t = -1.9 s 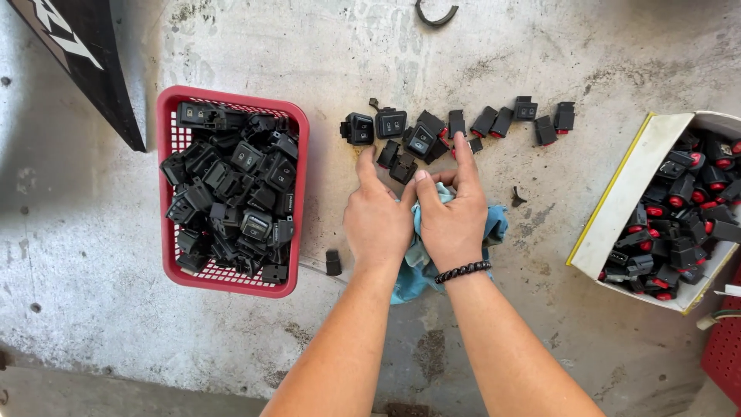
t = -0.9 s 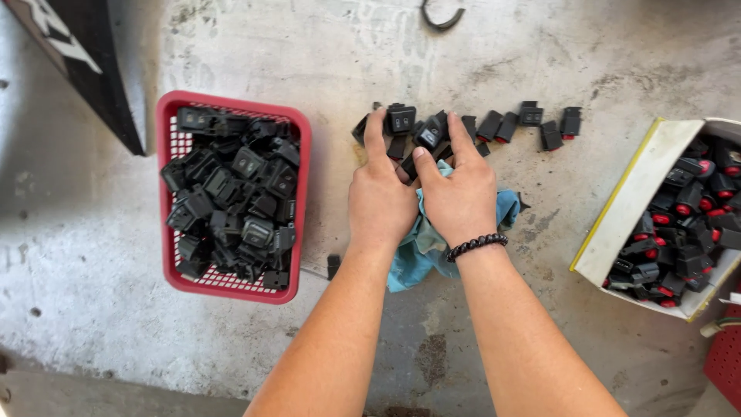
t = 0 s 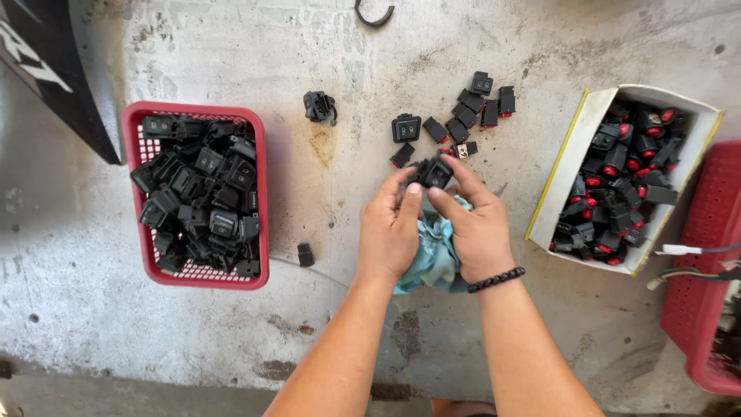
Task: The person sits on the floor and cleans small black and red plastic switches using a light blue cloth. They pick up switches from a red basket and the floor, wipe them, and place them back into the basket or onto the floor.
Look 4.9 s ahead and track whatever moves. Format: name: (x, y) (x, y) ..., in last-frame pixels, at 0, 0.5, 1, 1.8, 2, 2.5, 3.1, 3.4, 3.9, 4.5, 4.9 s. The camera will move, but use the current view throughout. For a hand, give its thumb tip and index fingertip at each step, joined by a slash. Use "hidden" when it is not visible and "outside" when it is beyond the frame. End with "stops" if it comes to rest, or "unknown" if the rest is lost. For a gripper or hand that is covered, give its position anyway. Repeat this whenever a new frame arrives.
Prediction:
light blue cloth: (433, 253) (443, 329) outside outside outside outside outside outside hidden hidden hidden
black switch with white symbol: (435, 174) (439, 251) (384, 329) outside outside hidden hidden hidden hidden hidden hidden
left hand: (415, 190)/(419, 171) (435, 249)/(448, 261) (376, 342)/(381, 356) (190, 408)/(223, 403) outside outside outside outside unknown
right hand: (431, 194)/(444, 159) (458, 256)/(456, 255) (415, 312)/(396, 289) (257, 390)/(253, 351) outside/(208, 411) outside unknown

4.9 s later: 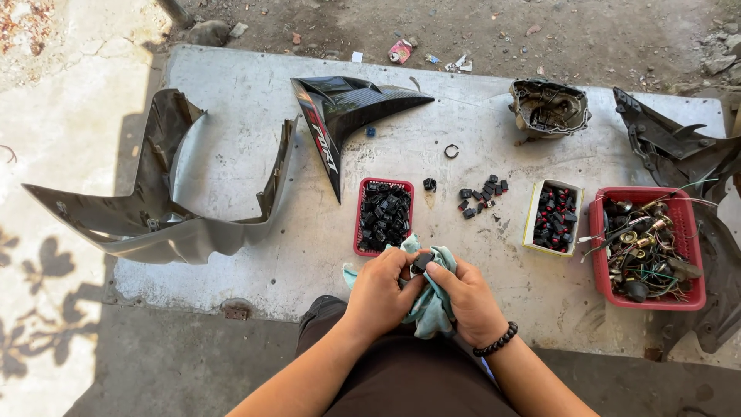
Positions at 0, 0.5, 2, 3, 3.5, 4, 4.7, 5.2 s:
light blue cloth: (430, 300) (432, 295) (432, 302) (453, 312) (412, 283) (399, 260) (438, 222) (439, 222)
black switch with white symbol: (423, 262) (415, 258) (421, 274) (443, 264) (407, 247) (367, 196) stops
left hand: (419, 277)/(414, 270) (419, 273)/(408, 259) (430, 294)/(423, 275) (432, 287)/(428, 286) (397, 255)/(399, 258) (391, 235)/(393, 238) (430, 188)/(423, 182) (427, 198)/(417, 196)
right hand: (431, 269)/(417, 259) (454, 249)/(425, 254) (434, 257)/(419, 265) (450, 268)/(446, 268) (410, 248)/(408, 257) (400, 237)/(399, 239) (427, 182)/(435, 179) (434, 198)/(434, 199)

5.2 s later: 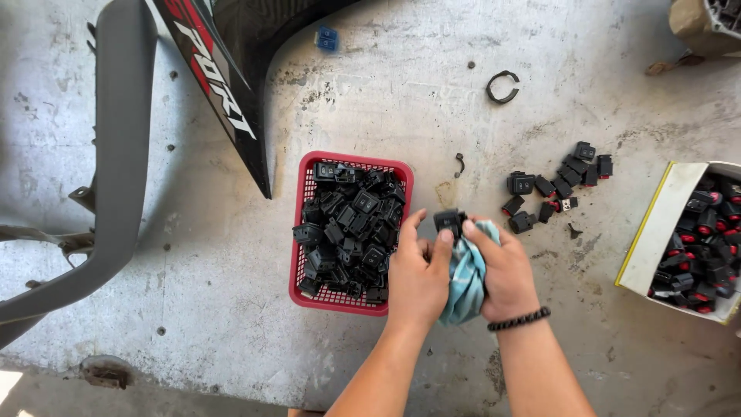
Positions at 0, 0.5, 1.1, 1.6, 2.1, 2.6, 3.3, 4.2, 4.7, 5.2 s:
light blue cloth: (465, 278) (423, 325) (395, 339) (381, 347) (377, 361) (385, 352) (381, 361) (386, 352) (382, 362) (376, 339)
chunky black switch: (448, 222) (396, 269) (393, 285) (393, 287) (393, 288) (386, 297) (375, 327) (369, 302) (374, 302) (373, 297)
left hand: (446, 237)/(427, 215) (392, 287)/(397, 275) (371, 312)/(381, 289) (369, 341)/(391, 304) (379, 311)/(381, 287) (366, 326)/(371, 300) (360, 352)/(368, 321) (353, 304)/(385, 283) (375, 330)/(382, 278) (368, 333)/(365, 296)
right hand: (462, 222)/(462, 217) (454, 299)/(427, 267) (404, 306)/(398, 269) (388, 314)/(391, 304) (403, 319)/(394, 306) (388, 316)/(381, 277) (406, 293)/(383, 298) (422, 272)/(418, 266) (402, 296)/(397, 290) (369, 313)/(370, 288)

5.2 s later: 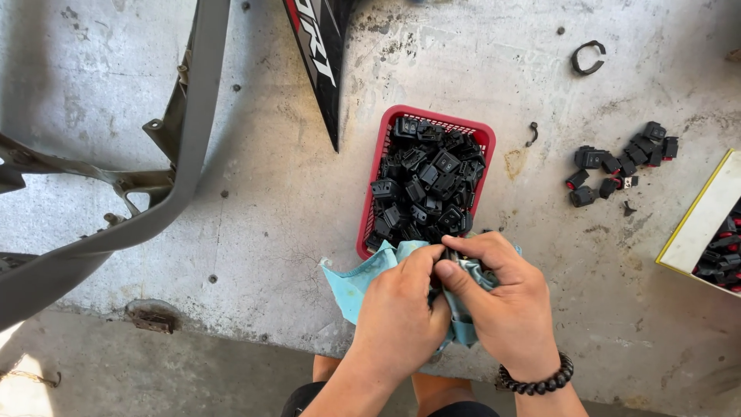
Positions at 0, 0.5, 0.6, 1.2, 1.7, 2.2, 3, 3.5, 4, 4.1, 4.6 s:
light blue cloth: (452, 297) (464, 295) (466, 284) (457, 269) (438, 288) (511, 306) (552, 240) (571, 268) (572, 280) (576, 280) (567, 291)
chunky black switch: (447, 256) (455, 249) (456, 247) (445, 253) (422, 218) hidden hidden hidden hidden hidden hidden
square black rocker switch: (588, 158) (588, 158) (588, 158) (588, 158) (588, 158) (588, 158) (569, 166) (576, 218) (610, 229) (615, 238) (598, 247)
left hand: (443, 290)/(440, 255) (451, 272)/(441, 243) (455, 268)/(447, 239) (454, 259)/(451, 239) (423, 240)/(402, 213) (500, 273)/(489, 268) (566, 178)/(544, 175) (548, 227)/(536, 225) (571, 245)/(563, 245) (577, 253)/(569, 250) (564, 259)/(555, 260)
right hand: (442, 272)/(443, 248) (471, 285)/(473, 258) (476, 275)/(487, 263) (464, 236)/(473, 234) (457, 260)/(458, 251) (566, 257)/(556, 244) (572, 183)/(567, 168) (617, 242)/(597, 222) (606, 246)/(593, 220) (624, 238)/(602, 228) (601, 245)/(583, 233)

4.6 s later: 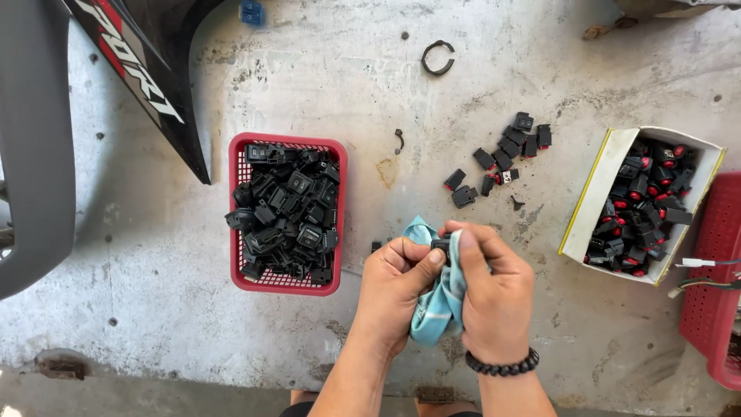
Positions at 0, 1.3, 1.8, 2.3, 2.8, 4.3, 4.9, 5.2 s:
light blue cloth: (438, 292) (439, 315) (439, 321) (436, 325) (439, 301) (377, 286) (349, 243) (354, 236)
square black rocker switch: (442, 246) (427, 270) (426, 285) (414, 280) (422, 292) (347, 250) (327, 187) (315, 188)
left hand: (439, 259)/(432, 260) (419, 293)/(421, 277) (411, 305)/(428, 279) (425, 300)/(435, 274) (425, 310)/(423, 277) (359, 279)/(333, 237) (335, 245)/(337, 228) (339, 243)/(339, 224)
right hand: (463, 241)/(447, 230) (435, 282)/(427, 251) (434, 301)/(441, 277) (450, 277)/(436, 274) (455, 258)/(452, 257) (384, 249)/(380, 238) (347, 184)/(357, 194) (338, 180)/(360, 187)

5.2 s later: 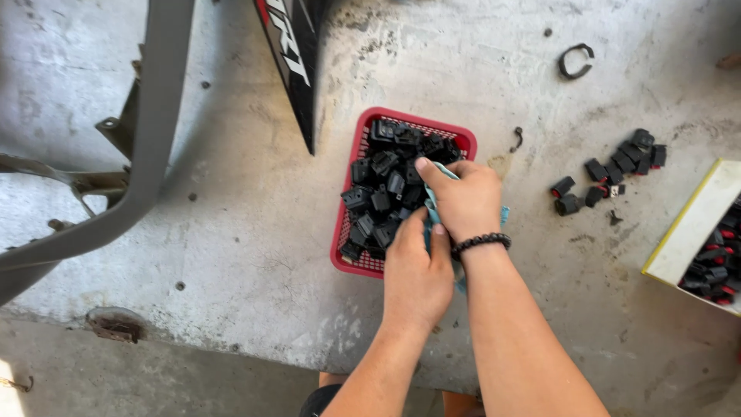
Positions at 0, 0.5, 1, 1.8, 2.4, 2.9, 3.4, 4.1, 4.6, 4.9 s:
light blue cloth: (440, 226) (460, 248) (510, 282) outside outside outside outside hidden outside hidden
square black rocker switch: (411, 172) (390, 171) (390, 171) hidden hidden hidden hidden hidden hidden hidden
small black switch: (568, 205) (539, 205) (543, 227) outside hidden hidden hidden hidden hidden hidden
left hand: (441, 231)/(435, 212) (510, 247)/(499, 231) (513, 241)/(510, 221) outside outside outside outside unknown
right hand: (424, 167)/(438, 178) (526, 207)/(545, 202) (543, 228)/(528, 228) outside outside outside outside unknown

